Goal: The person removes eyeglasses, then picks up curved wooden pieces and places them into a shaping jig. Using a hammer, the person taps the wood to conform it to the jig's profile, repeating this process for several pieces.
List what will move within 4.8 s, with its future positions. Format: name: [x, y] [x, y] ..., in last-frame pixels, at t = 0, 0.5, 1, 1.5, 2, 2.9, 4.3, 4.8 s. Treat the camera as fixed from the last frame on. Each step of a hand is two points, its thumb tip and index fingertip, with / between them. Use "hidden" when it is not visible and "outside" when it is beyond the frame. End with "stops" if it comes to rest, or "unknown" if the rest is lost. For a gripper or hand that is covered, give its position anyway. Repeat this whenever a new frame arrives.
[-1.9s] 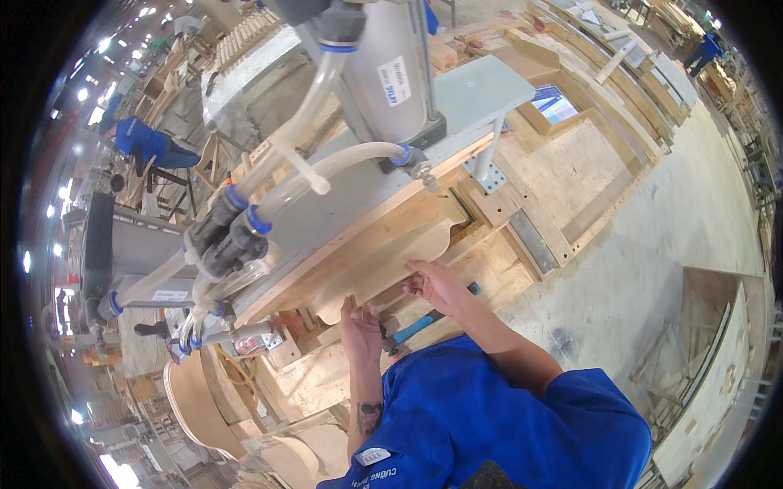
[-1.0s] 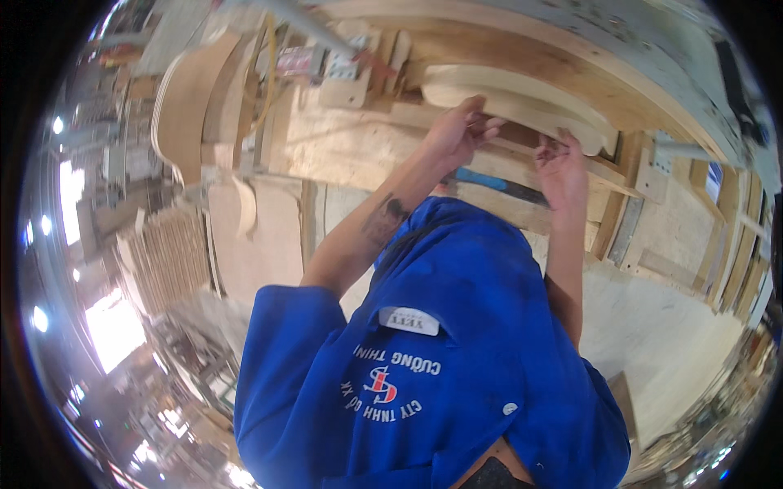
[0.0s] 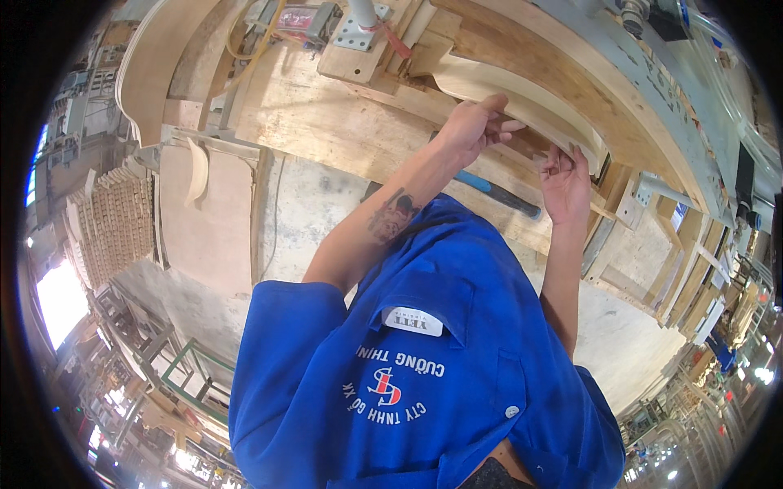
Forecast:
curved light wooden piece: [526, 104] [525, 115] [529, 123] [533, 122] [528, 120] [527, 121] [528, 122] [522, 120]
left hand: [501, 97]/[513, 102] [499, 104]/[507, 109] [485, 103]/[488, 106] [478, 104]/[481, 108] [474, 104]/[485, 120] [476, 106]/[490, 124] stops
right hand: [578, 150]/[571, 140] [572, 155]/[566, 149] [558, 155]/[555, 150] [554, 156]/[549, 151] [544, 153]/[530, 144] [543, 155]/[530, 147] stops

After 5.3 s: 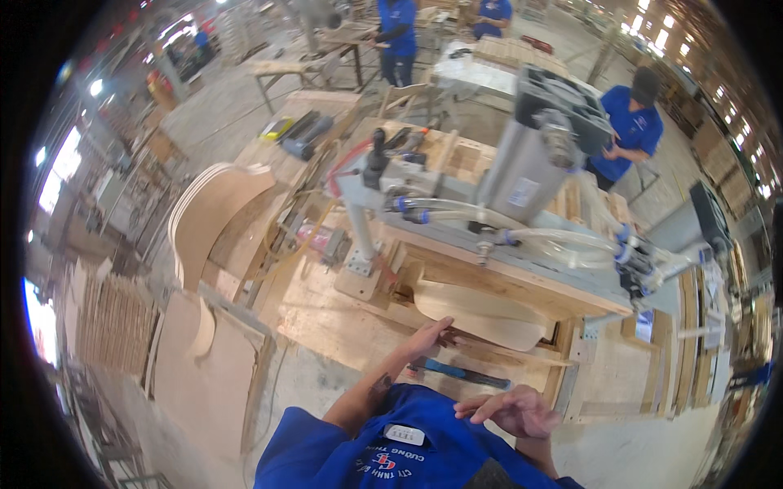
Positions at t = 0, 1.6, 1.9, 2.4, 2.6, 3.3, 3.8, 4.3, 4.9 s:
left hand: [449, 317]/[462, 331] [432, 306]/[442, 321] [433, 307]/[445, 316] [431, 307]/[440, 312] [436, 306]/[445, 313] [437, 306]/[448, 318] [439, 310]/[449, 324] stops
right hand: [519, 406]/[474, 382] [463, 376]/[463, 369] [471, 367]/[467, 364] [472, 365]/[469, 363] [474, 364]/[470, 362] [477, 365]/[473, 363] stops

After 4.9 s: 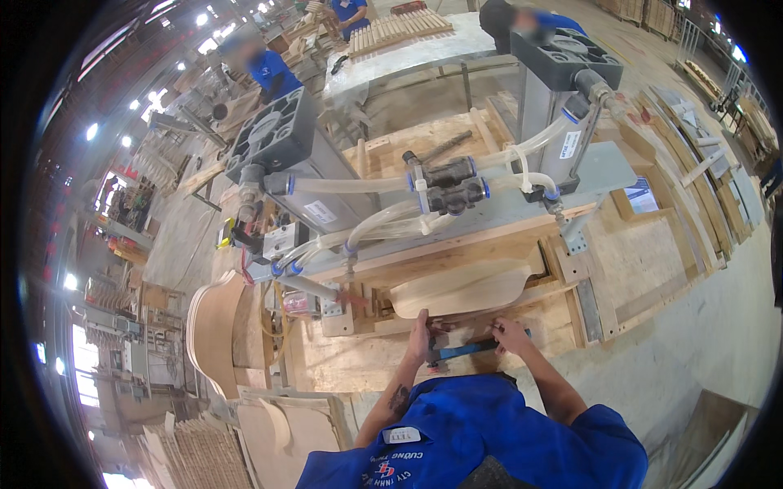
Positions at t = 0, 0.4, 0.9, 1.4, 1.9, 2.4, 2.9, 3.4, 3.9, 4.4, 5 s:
left hand: [422, 306]/[444, 309] [424, 306]/[443, 311] [422, 307]/[443, 313] [418, 305]/[436, 307] [414, 306]/[434, 311] [414, 306]/[429, 311] [415, 306]/[433, 309] [414, 305]/[432, 308] [413, 307]/[433, 311] stops

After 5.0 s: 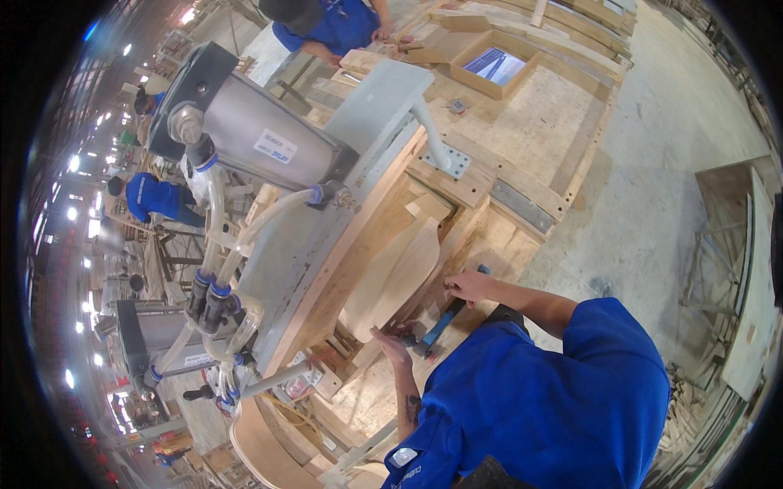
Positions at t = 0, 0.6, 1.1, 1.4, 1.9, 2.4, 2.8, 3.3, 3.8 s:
left hand: [369, 325]/[388, 320] [367, 325]/[392, 314] [372, 322]/[396, 312] [376, 321]/[399, 309] [379, 318]/[404, 310] [380, 319]/[404, 310] [375, 321]/[399, 312] [368, 325]/[393, 315] [367, 327]/[392, 315]

